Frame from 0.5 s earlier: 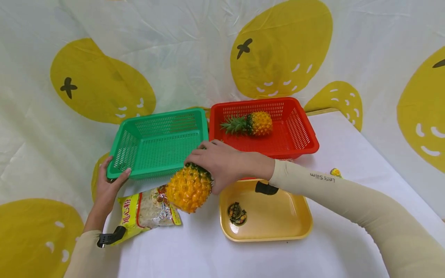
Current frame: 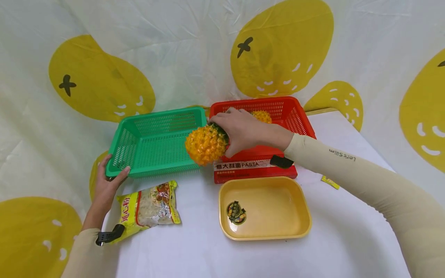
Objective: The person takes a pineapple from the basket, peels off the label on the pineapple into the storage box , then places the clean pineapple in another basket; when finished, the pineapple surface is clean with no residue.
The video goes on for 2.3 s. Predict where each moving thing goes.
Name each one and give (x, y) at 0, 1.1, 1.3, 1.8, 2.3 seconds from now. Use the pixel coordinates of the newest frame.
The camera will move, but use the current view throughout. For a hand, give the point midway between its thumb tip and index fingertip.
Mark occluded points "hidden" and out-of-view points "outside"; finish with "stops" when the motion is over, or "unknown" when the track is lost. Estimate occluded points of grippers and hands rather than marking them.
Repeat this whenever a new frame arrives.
small yellow pineapple: (208, 144) (237, 134) (237, 138) (235, 141) (241, 143)
right hand: (220, 142) (250, 133) (250, 136) (249, 138) (254, 139)

